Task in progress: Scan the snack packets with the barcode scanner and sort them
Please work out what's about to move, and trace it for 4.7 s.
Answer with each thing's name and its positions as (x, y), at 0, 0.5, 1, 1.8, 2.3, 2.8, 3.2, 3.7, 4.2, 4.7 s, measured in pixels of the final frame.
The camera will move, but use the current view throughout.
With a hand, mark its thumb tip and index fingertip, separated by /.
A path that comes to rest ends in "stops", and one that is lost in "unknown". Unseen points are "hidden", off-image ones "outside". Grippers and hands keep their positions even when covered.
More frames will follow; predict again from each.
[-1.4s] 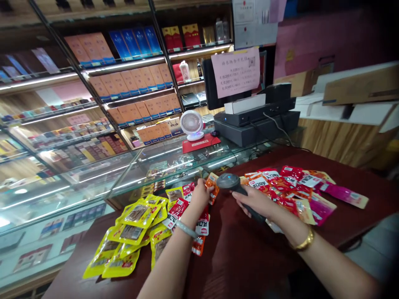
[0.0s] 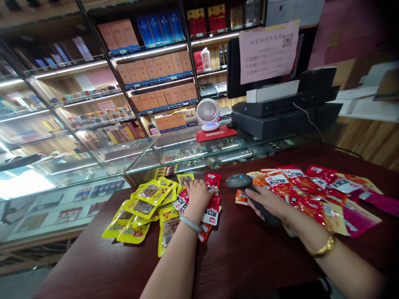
red and white snack packet: (213, 182) (221, 181) hidden hidden hidden hidden hidden hidden hidden hidden
red and white snack packet: (212, 212) (212, 212) (212, 212) (221, 192) (218, 190) (236, 202) (236, 202) (236, 202) hidden hidden
orange snack packet: hidden hidden hidden (224, 219) (224, 219) (224, 219) (217, 204) (221, 202) (231, 209) (231, 209)
orange snack packet: (204, 233) (204, 233) (204, 233) (204, 233) (204, 233) (204, 233) (204, 233) (204, 233) (204, 233) (208, 210)
left hand: (215, 188)/(205, 185) (216, 188)/(212, 181) (222, 200)/(221, 188) (216, 179)/(218, 183) (214, 180)/(216, 185) (224, 206)/(219, 196) (213, 182)/(211, 185) (215, 178)/(214, 183) (205, 200)/(202, 191) (210, 207)/(207, 197)
right hand: (244, 189)/(248, 197) (248, 185)/(250, 193) (251, 185)/(249, 191) (247, 191)/(249, 199) (247, 193)/(246, 202) (247, 192)/(250, 204) (248, 192)/(247, 202) (246, 194)/(245, 202) (246, 196)/(247, 207) (245, 196)/(246, 206)

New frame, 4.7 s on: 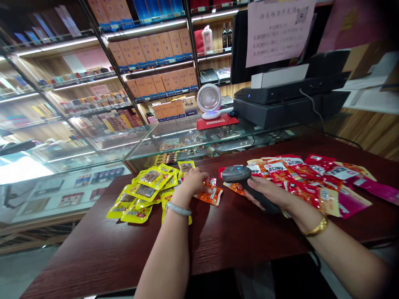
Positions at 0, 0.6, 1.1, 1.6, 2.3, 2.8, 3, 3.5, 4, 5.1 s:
dark gray barcode scanner: (246, 182) (244, 185) (250, 184) (238, 195) (249, 190) (245, 185) (235, 188) (235, 191) (247, 191) (244, 195)
orange snack packet: (209, 194) (214, 171) (231, 167) (247, 162) stops
red and white snack packet: hidden hidden (191, 181) (209, 181) (216, 166) (221, 171) (223, 171) (228, 169) stops
red and white snack packet: hidden hidden (183, 181) (183, 181) (183, 181) (183, 181) (193, 184) (201, 179) (215, 181) (252, 174)
left hand: (210, 191)/(207, 182) (214, 164)/(211, 168) (228, 172)/(231, 169) (211, 184)/(203, 176) (212, 168)/(211, 166) (223, 170)/(221, 162) (189, 187)/(187, 179) (200, 189)/(196, 181) (207, 182)/(204, 185) (206, 198)/(194, 190)
right hand: (246, 180)/(246, 189) (244, 183)/(244, 192) (248, 185)/(251, 195) (233, 194)/(238, 205) (245, 194)/(247, 202) (243, 187)/(246, 198) (233, 191)/(237, 201) (232, 193)/(239, 204) (245, 194)/(246, 205) (242, 196)/(245, 206)

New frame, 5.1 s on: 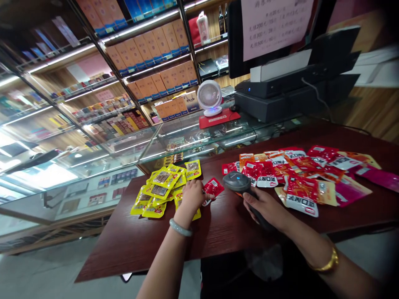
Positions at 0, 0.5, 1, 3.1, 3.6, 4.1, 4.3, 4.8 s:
dark gray barcode scanner: (244, 191) (246, 191) (266, 183) (210, 181) (221, 174) (226, 179) (222, 174) (224, 170)
red and white snack packet: (213, 189) (216, 186) (252, 191) hidden hidden hidden hidden hidden
yellow snack packet: (193, 169) (193, 169) (193, 169) (193, 169) (193, 169) (193, 169) (193, 170) (202, 171)
left hand: (212, 194)/(201, 187) (216, 191)/(207, 183) (251, 185)/(242, 166) unknown
right hand: (242, 193)/(246, 201) (243, 194)/(247, 201) (266, 183)/(260, 189) (209, 176)/(212, 184) (219, 173)/(219, 179) (220, 169)/(218, 179) (218, 170)/(219, 178) (220, 166)/(222, 174)

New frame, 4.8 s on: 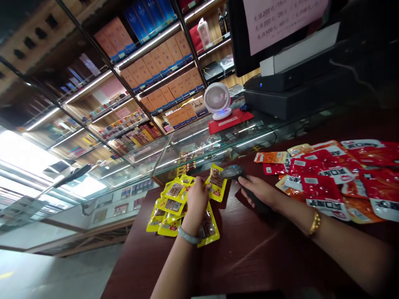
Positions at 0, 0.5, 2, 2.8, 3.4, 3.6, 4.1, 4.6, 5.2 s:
dark gray barcode scanner: (242, 181) (241, 183) (235, 202) (228, 195) (232, 188) (230, 189) (230, 193) (230, 195) (228, 201)
yellow snack packet: (216, 182) (254, 175) stops
yellow snack packet: (208, 228) (208, 228) hidden (236, 178) stops
yellow snack packet: (176, 190) (176, 190) (176, 190) (177, 196) (209, 192) (218, 193) (228, 211) stops
yellow snack packet: (172, 205) (172, 205) (172, 205) (172, 205) (172, 205) (172, 205) (177, 205) (177, 204) (195, 192)
left hand: (208, 185)/(204, 182) (220, 192)/(217, 184) unknown
right hand: (236, 177)/(240, 185) (236, 179)/(239, 188) (235, 195)/(235, 210) (226, 189)/(224, 199) (231, 188)/(235, 198) (231, 189)/(233, 198) (230, 193)/(229, 200) (230, 194)/(230, 201) (228, 201)/(234, 210)

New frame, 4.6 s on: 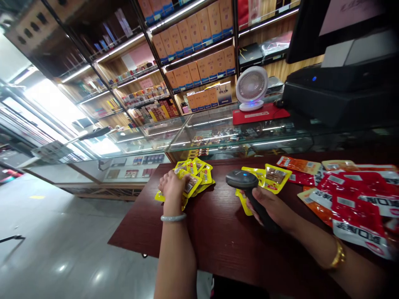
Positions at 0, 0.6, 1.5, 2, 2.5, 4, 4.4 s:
yellow snack packet: (189, 183) (212, 176) (254, 176) (254, 176) (254, 176) (254, 176) hidden
yellow snack packet: hidden (183, 171) (183, 171) (185, 172) (218, 169) (276, 173) (276, 173)
left hand: (186, 174)/(175, 174) (205, 168)/(196, 172) (183, 170)/(171, 169) (186, 176)/(176, 175) (213, 172)/(208, 171) (203, 185)/(198, 171) (193, 167)/(193, 164)
right hand: (252, 189)/(246, 196) (248, 195)/(249, 205) (247, 195)/(247, 204) (248, 195)/(245, 202) (255, 192)/(252, 202) stops

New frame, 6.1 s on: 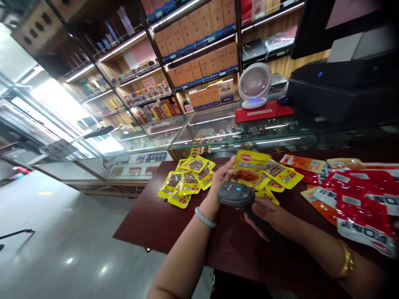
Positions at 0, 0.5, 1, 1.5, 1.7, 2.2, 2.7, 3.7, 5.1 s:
dark gray barcode scanner: (244, 203) (243, 200) (244, 197) (244, 198) (245, 195) (250, 190) stops
yellow snack packet: (251, 169) (277, 189) stops
yellow snack packet: hidden hidden (184, 164) (184, 165) (196, 166) (213, 167) (248, 169) (248, 169) hidden
yellow snack packet: hidden (208, 186) (208, 186) (208, 186) (208, 186) (208, 186) (208, 186) (221, 185) (246, 166)
yellow snack packet: hidden hidden (175, 195) (175, 195) (175, 195) (175, 195) (175, 195) (175, 195) (215, 183)
left hand: (231, 168)/(233, 164) (206, 171)/(195, 160) (205, 172)/(200, 169) (200, 173)/(189, 166) (197, 166)/(188, 166) (205, 165)/(199, 164) (210, 180)/(202, 177) (214, 175)/(208, 171) (215, 183)/(214, 180)
right hand: (251, 204)/(244, 214) (249, 200)/(244, 211) (250, 197)/(246, 207) (250, 198)/(246, 208) (249, 195)/(249, 207) (252, 190)/(249, 200) stops

